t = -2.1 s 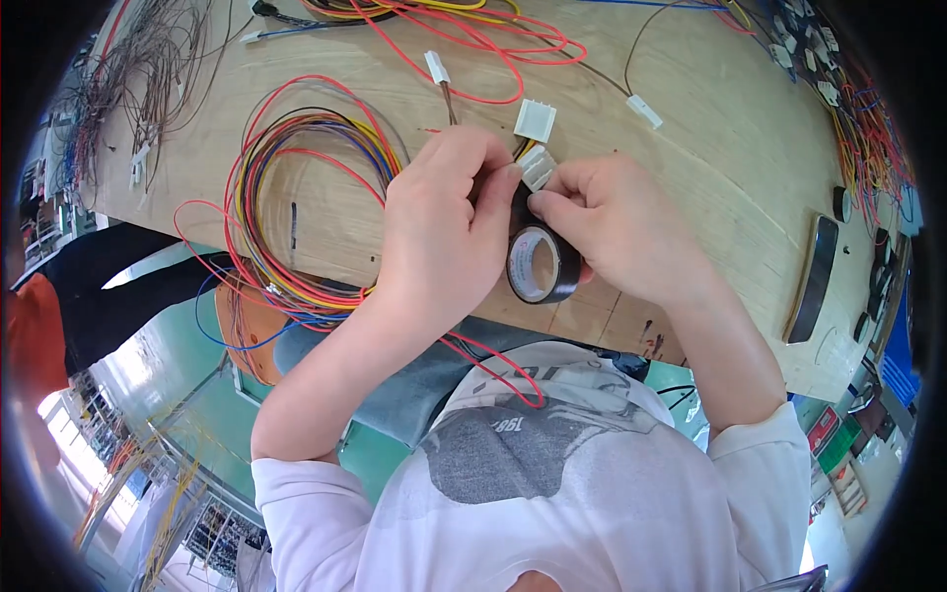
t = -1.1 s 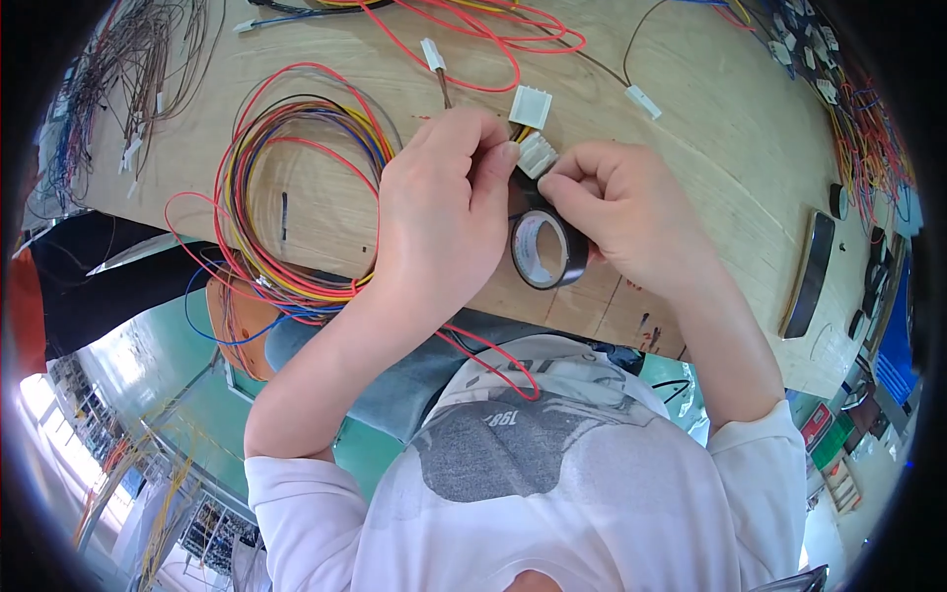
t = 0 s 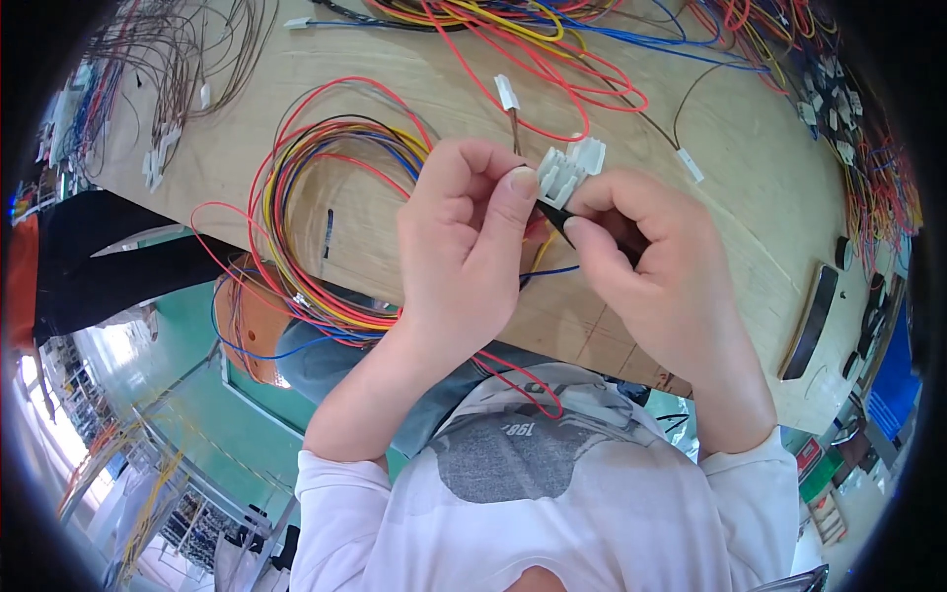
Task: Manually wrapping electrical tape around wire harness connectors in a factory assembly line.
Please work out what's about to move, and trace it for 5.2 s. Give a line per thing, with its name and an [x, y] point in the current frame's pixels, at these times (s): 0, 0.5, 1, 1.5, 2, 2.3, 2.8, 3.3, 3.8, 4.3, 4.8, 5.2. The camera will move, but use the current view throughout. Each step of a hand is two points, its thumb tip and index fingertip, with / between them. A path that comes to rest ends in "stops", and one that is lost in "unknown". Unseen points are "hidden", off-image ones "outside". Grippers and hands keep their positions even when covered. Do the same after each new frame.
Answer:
black electrical tape roll: [627, 241] [636, 224] [645, 224] [597, 256] [588, 256] [584, 261] [590, 267] [593, 293] [599, 334] [572, 291] [477, 174] [541, 190]
coiled multicolored wire harness: [352, 225] [350, 224] [352, 223] [351, 227] [355, 227] [356, 227] [351, 227] [345, 236] [344, 245] [353, 243] [338, 244] [324, 237]
left hand: [525, 174]/[522, 171] [530, 174]/[524, 174] [538, 178]/[534, 179] [550, 200]/[550, 194] [554, 195]/[548, 187] [538, 173]/[531, 171] [528, 175]/[522, 177] [561, 239]/[553, 233] [586, 232]/[596, 283] [563, 208]/[602, 292] [480, 207]/[528, 129] [572, 301]/[572, 145]
right hand: [587, 229]/[584, 226] [597, 211]/[604, 211] [611, 204]/[613, 206] [593, 196]/[588, 178] [590, 197]/[583, 168] [578, 223]/[578, 167] [581, 224]/[578, 211] [587, 285]/[586, 241] [595, 331]/[592, 258] [590, 304]/[590, 229] [598, 359]/[613, 291] [603, 363]/[612, 300]

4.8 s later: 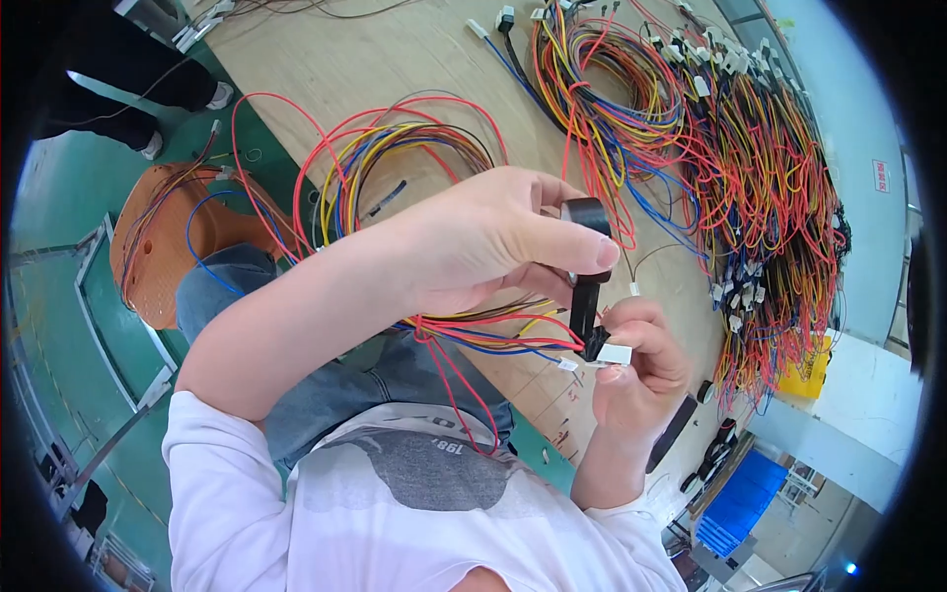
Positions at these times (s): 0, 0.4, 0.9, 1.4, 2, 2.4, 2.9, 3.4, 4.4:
black electrical tape roll: [587, 237] [624, 265] [565, 378] [527, 425] [538, 392] [552, 398] [559, 305] [562, 284] [547, 388]
coiled multicolored wire harness: [407, 210] [412, 197] [447, 220] [463, 255] [453, 264] [451, 263] [435, 257] [413, 251] [422, 266]
left hand: [618, 257]/[609, 229] [637, 321]/[632, 251] [538, 419]/[626, 320] [522, 430]/[563, 418] [523, 395]/[557, 395] [533, 405]/[570, 381] [551, 376]/[569, 365] [564, 344]/[561, 286] [579, 319]/[572, 319]
right hand: [593, 376]/[612, 337] [589, 383]/[604, 344] [599, 345]/[596, 318] [595, 344]/[581, 320] [598, 324]/[584, 307] [590, 317]/[582, 304] [604, 328]/[602, 318] [595, 344]/[597, 319] [609, 350]/[607, 317]

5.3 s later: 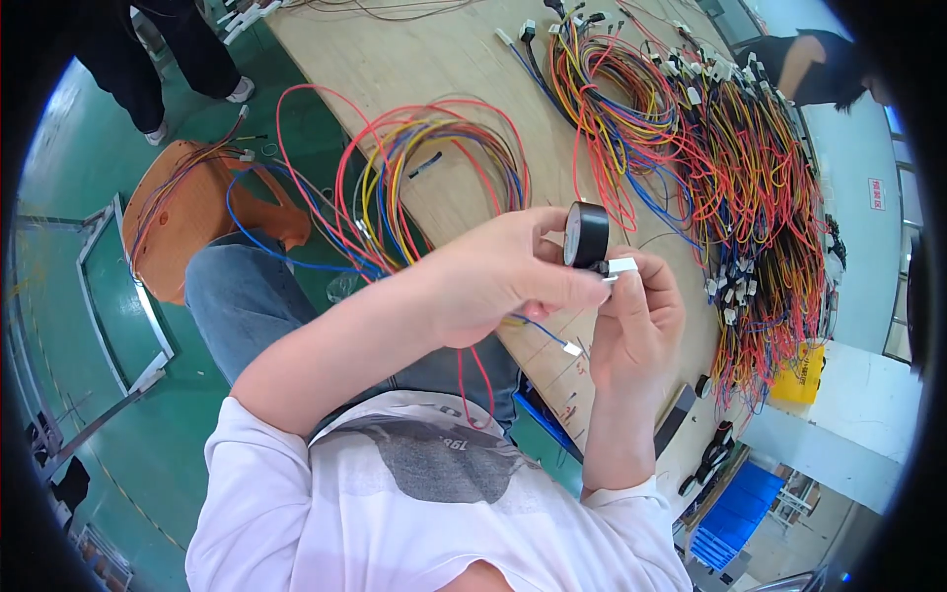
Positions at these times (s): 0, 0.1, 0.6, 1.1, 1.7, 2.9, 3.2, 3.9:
black electrical tape roll: [586, 235] [585, 231] [598, 308] [589, 261] [583, 323] [603, 243] [571, 366] [577, 287]
coiled multicolored wire harness: [436, 210] [434, 220] [443, 219] [436, 208] [429, 216] [472, 242] [442, 229] [494, 235]
left hand: [602, 280]/[592, 245] [604, 247]/[602, 256] [596, 324]/[594, 283] [581, 307]/[583, 256] [592, 323]/[595, 271] [642, 302]/[644, 269] [593, 334]/[591, 308] [603, 351]/[619, 290]
right hand: [626, 280]/[624, 262] [632, 287]/[628, 272] [654, 273]/[648, 267] [594, 284]/[603, 267] [623, 284]/[627, 265] [696, 303]/[708, 294] [678, 303]/[686, 289] [716, 325]/[732, 309]

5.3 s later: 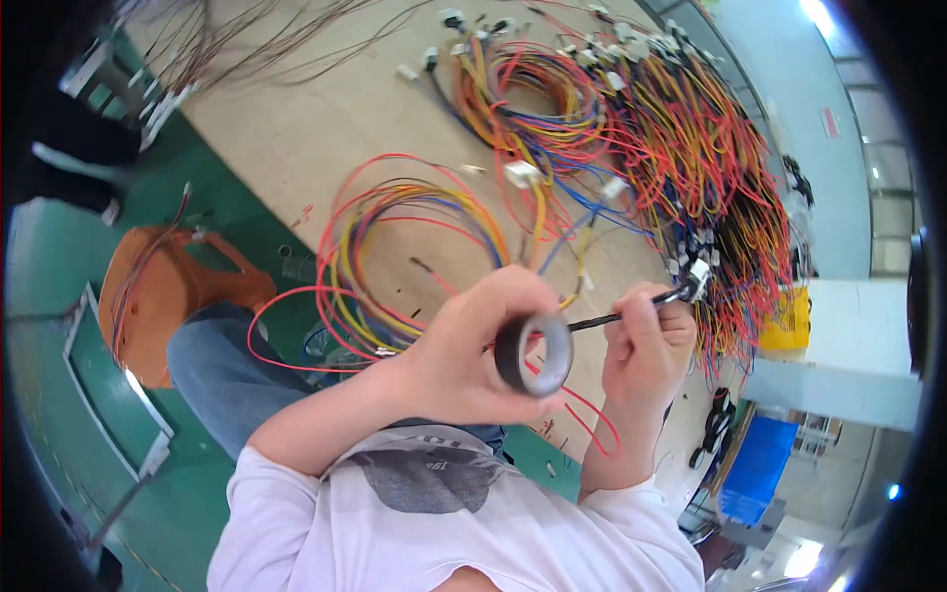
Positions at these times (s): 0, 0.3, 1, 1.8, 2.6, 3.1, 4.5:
black electrical tape roll: [533, 354] hidden hidden [550, 352] [558, 380] [510, 447] [574, 461]
coiled multicolored wire harness: [414, 274] [450, 264] [574, 255] [459, 447] [521, 495] [526, 543] [538, 552]
left hand: [559, 391]/[557, 313] [503, 307]/[494, 244] [459, 248]/[486, 220] [548, 380]/[573, 309] [551, 419]/[538, 348] [559, 477]/[542, 381] [564, 413]/[581, 395]
right hand: [638, 298]/[628, 308] [526, 327]/[544, 314] [595, 376]/[601, 369] [622, 486]/[629, 477] [680, 417]/[669, 422] [787, 302]/[756, 337] [805, 348]/[754, 389]

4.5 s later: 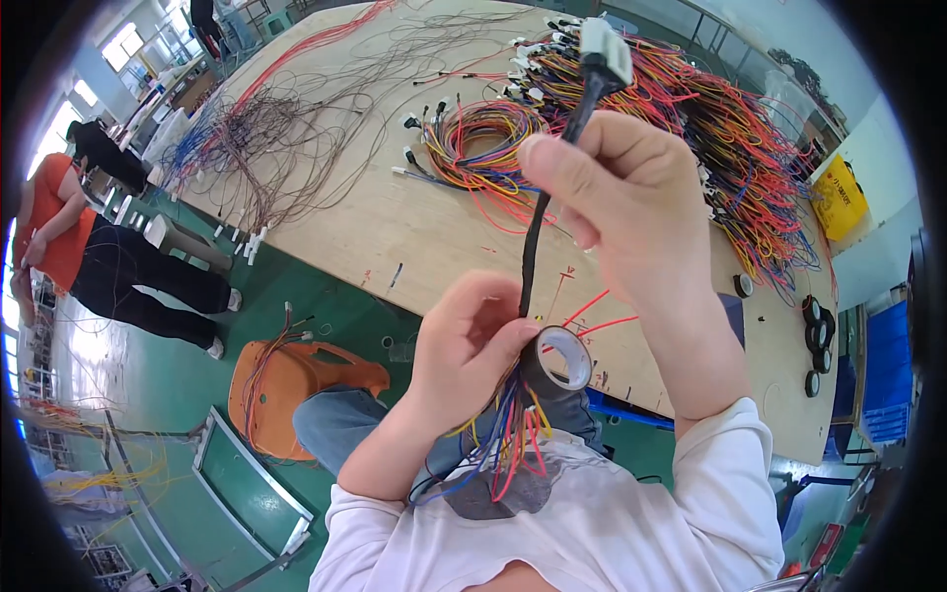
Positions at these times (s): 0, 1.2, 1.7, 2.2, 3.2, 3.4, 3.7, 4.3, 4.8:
black electrical tape roll: [556, 361] [611, 264] stops
coiled multicolored wire harness: [507, 422] [413, 436] [375, 402] [357, 381] [263, 29] [435, 71] [476, 140] [456, 3] [482, 121]
left hand: [529, 323]/[525, 299] [396, 410]/[391, 403] [374, 362]/[372, 340] [363, 346]/[339, 323] [284, 49]/[260, 56] [438, 117]/[433, 108] [441, 169]/[446, 150] outside [410, 229]/[425, 231]
right hand: [535, 143]/[571, 199] [603, 277]/[600, 268] [365, 330]/[333, 294] [293, 312]/[319, 311] [532, 348]/[525, 329] [549, 356]/[543, 340] [556, 343]/[547, 331] [547, 351]/[540, 341] [486, 181]/[392, 273]

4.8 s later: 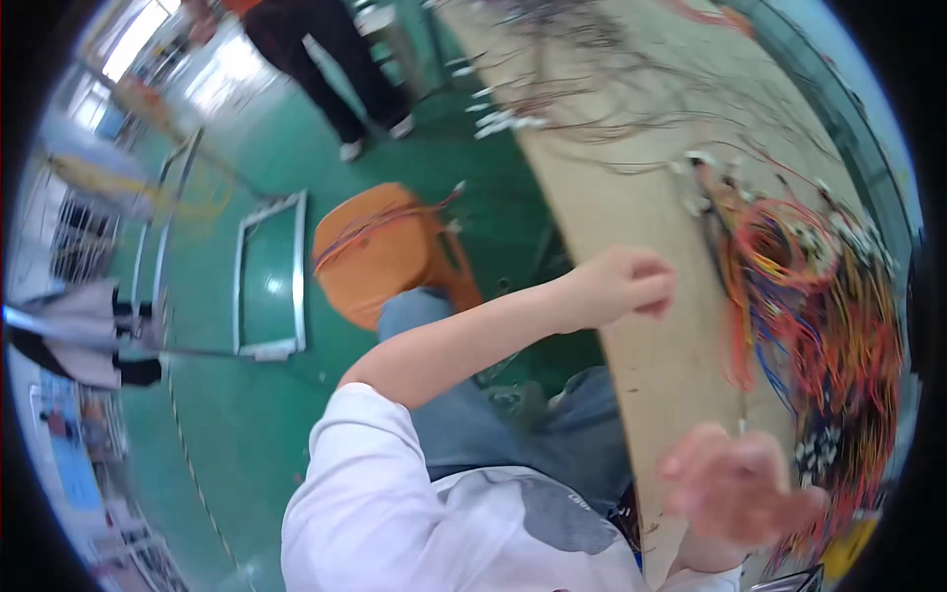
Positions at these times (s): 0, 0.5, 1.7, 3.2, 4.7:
black electrical tape roll: [740, 450] [740, 450] [740, 450] [740, 450] [681, 463]
multicolored wire bundle with white connectors: [382, 222] [370, 228] [509, 539] [439, 479] [693, 437]
left hand: [673, 289]/[674, 297] [373, 238]/[372, 217] [494, 472]/[511, 480] [497, 402]/[511, 406] [665, 459]/[673, 441]
right hand: [826, 468]/[730, 461] [342, 320]/[429, 236] [634, 423]/[609, 386] [533, 490]/[534, 479] [665, 490]/[682, 479]

